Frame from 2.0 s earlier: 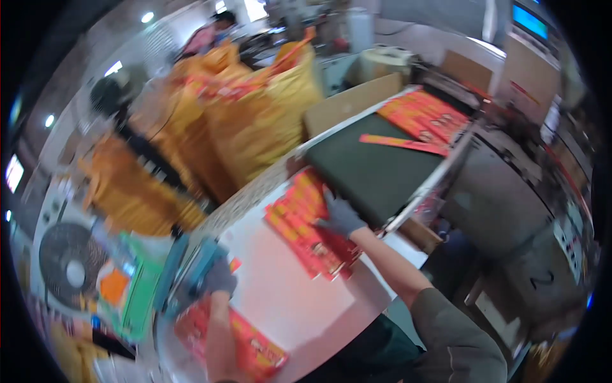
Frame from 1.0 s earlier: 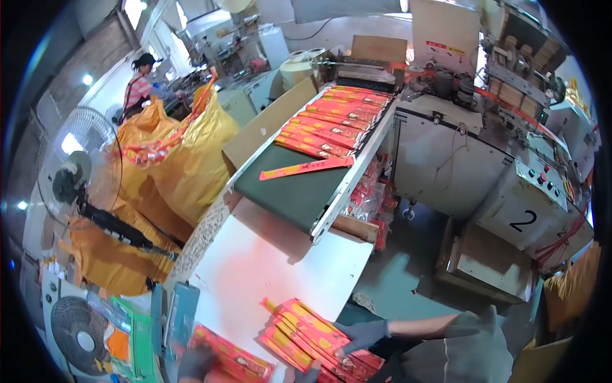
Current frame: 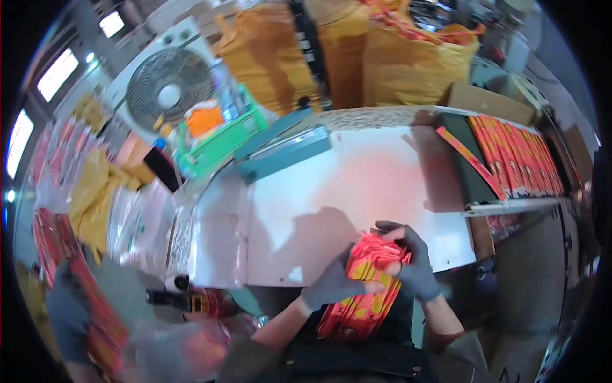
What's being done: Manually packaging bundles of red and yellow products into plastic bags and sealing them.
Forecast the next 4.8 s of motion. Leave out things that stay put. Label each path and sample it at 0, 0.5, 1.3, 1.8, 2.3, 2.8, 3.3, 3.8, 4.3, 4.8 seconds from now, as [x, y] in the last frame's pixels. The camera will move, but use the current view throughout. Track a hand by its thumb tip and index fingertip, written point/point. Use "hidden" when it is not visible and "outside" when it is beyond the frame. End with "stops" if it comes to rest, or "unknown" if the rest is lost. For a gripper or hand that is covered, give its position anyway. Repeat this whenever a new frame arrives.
bundle of red and yellow packets: [365, 285] [338, 299] [333, 303] [338, 301] [339, 297] [344, 287] [346, 282] [343, 287] [339, 288] [334, 293]
clear plastic bag: hidden hidden [267, 246] [286, 241] [315, 243] [339, 258] [341, 258] [339, 263] [334, 265] [331, 281]
left hand: [381, 283]/[377, 245] [228, 259]/[225, 253] [275, 243]/[278, 244] [260, 240]/[265, 246] [330, 293]/[314, 292] [277, 285]/[265, 282] [209, 258]/[208, 258] [290, 279]/[287, 266] [326, 310]/[319, 305] [318, 339]/[313, 334]
right hand: [383, 270]/[386, 235] [325, 257]/[320, 258] [321, 260]/[318, 258] [332, 254]/[330, 249] [350, 271]/[352, 244] [359, 310]/[359, 292] [362, 305]/[361, 292] [355, 313]/[354, 301] [364, 288]/[353, 284] [368, 311]/[357, 311]

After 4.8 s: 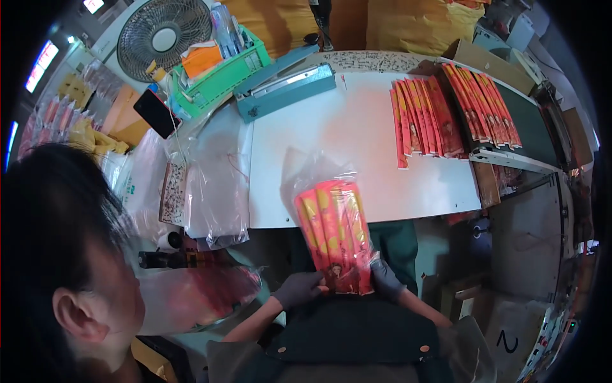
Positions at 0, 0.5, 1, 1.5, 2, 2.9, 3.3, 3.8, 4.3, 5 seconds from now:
bundle of red and yellow packets: [337, 237] [312, 176] [299, 166] [304, 134] [299, 122] [298, 152] stops
clear plastic bag: [334, 225] [314, 165] [294, 155] [302, 129] [298, 119] [298, 149] stops
bundle of red and yellow packets: [424, 118] [424, 118] [424, 118] [424, 118] [424, 118] [407, 121] [403, 124] [381, 194] [388, 157] [379, 242]
left hand: [324, 288]/[317, 284] [270, 156]/[250, 139] [298, 172]/[288, 139] [298, 120]/[300, 115] [289, 114]/[287, 107] [280, 362]/[303, 353] [372, 126]/[375, 115] [377, 190]/[375, 184] [396, 213]/[393, 175] [387, 215]/[388, 195]
right hand: [373, 257]/[361, 258] [426, 97]/[399, 77] [325, 140]/[319, 120] [288, 44]/[302, 13] [304, 58]/[309, 57] [424, 101]/[436, 102] [416, 102]/[434, 100] [404, 181]/[400, 164] [402, 206]/[427, 134] [382, 200]/[362, 180]

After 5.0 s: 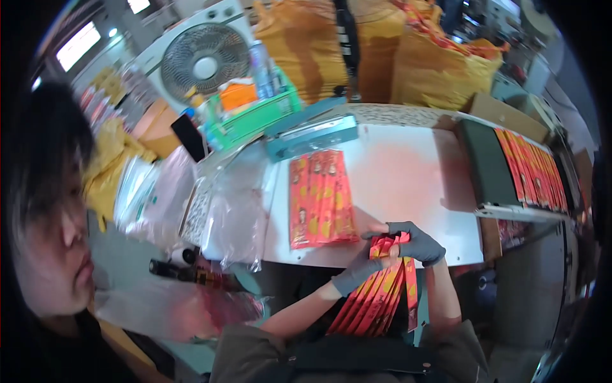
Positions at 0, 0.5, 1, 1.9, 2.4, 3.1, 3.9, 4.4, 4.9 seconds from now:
bundle of red and yellow packets: [381, 287] [357, 285] [361, 283] [363, 283] [370, 292] [368, 265] [398, 254] [345, 203] [330, 174]
clear plastic bag: hidden hidden [239, 219] [290, 241] [330, 235] [365, 241] [398, 251] [345, 194] [331, 174]
left hand: [391, 264]/[395, 246] [272, 273]/[239, 250] [246, 242]/[246, 246] [337, 238]/[337, 235] [374, 254]/[374, 248] [357, 291]/[344, 290] [381, 234]/[389, 221] [340, 184]/[340, 177] [313, 160]/[311, 153]
right hand: [387, 251]/[373, 231] [351, 238]/[350, 240] [350, 240]/[345, 238] [360, 237]/[355, 232] [368, 238]/[362, 226] [394, 282]/[393, 264] [394, 239]/[396, 213] [340, 109]/[354, 85] [334, 108]/[341, 107]

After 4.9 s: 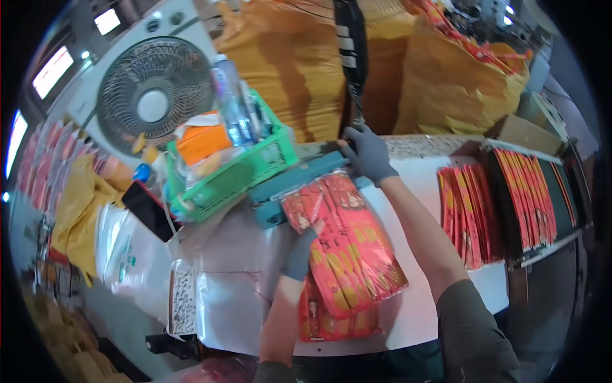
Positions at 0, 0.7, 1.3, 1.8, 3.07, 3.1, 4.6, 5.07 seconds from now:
bundle of red and yellow packets: [344, 244] [334, 278] [331, 268] stops
clear plastic bag: [344, 241] [335, 266] [332, 258] stops
bundle of red and yellow packets: [469, 213] [469, 213] [443, 219] [434, 295] [401, 374] [399, 373] [405, 370] [410, 369]
clear plastic bag: hidden hidden hidden hidden hidden hidden [331, 326] [376, 310]
left hand: [320, 228]/[314, 213] [316, 239]/[304, 211] [417, 210]/[405, 189] [431, 298]/[424, 284] [411, 349]/[412, 319] [402, 352]/[403, 322] [353, 317]/[359, 317] [405, 348]/[393, 347]
right hand: [340, 146]/[348, 144] [472, 168]/[480, 155] [460, 197]/[470, 192] [448, 294]/[454, 265] [406, 342]/[395, 334] [400, 340]/[390, 334] [401, 331]/[397, 328] [420, 327]/[420, 282]

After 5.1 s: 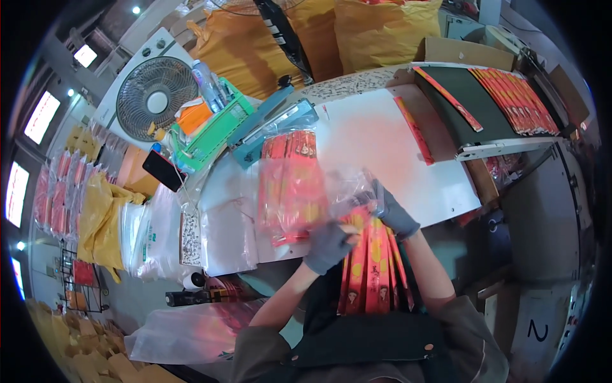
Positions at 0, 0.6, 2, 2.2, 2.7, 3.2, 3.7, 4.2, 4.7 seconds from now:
bundle of red and yellow packets: [291, 182] [291, 182] [291, 182] [291, 182] [291, 182] [308, 233] [219, 296] [117, 318] [203, 339]
clear plastic bag: [291, 168] [291, 168] [291, 168] [291, 168] [291, 168] [307, 234] [219, 296] [116, 319] [201, 340]
bundle of red and yellow packets: [371, 260] [353, 231] [304, 163] [303, 165] [300, 174] [304, 210] [203, 269] [110, 320] [195, 342]
clear plastic bag: [320, 196] [354, 226] [303, 161] [302, 163] [298, 171] [302, 206] [199, 266] [108, 317] [195, 342]
large translucent plastic sack: [196, 332] [196, 332] [196, 332] [196, 332] [196, 332] [196, 332] [192, 336] [213, 326] [198, 333]
left hand: [361, 237]/[348, 236] [320, 231]/[317, 236] [277, 142]/[282, 140] [278, 143]/[282, 143] [277, 145]/[280, 145] [271, 185]/[266, 181] [122, 329]/[134, 333] [162, 368]/[151, 361] [156, 364]/[144, 357]
right hand: [361, 208]/[360, 176] [403, 232]/[395, 209] [280, 86]/[282, 72] [292, 97]/[296, 93] [305, 125]/[305, 95] [325, 186]/[318, 176] [192, 229]/[186, 233] [100, 307]/[95, 294] [203, 345]/[196, 338]

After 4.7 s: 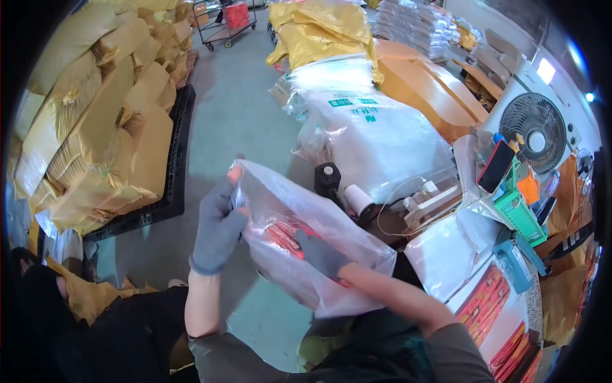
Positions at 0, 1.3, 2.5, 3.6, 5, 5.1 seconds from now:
bundle of red and yellow packets: [514, 356] [505, 359] outside [456, 378] [463, 381] [463, 382]
large translucent plastic sack: [311, 244] hidden hidden [402, 308] stops
left hand: [242, 207]/[234, 166] [503, 323]/[504, 318] [454, 368]/[459, 359] [468, 371]/[472, 358] [485, 338]/[484, 338] [480, 341]/[480, 339]
right hand: [294, 256]/[296, 240] outside outside/[468, 377] [481, 357]/[479, 350] stops

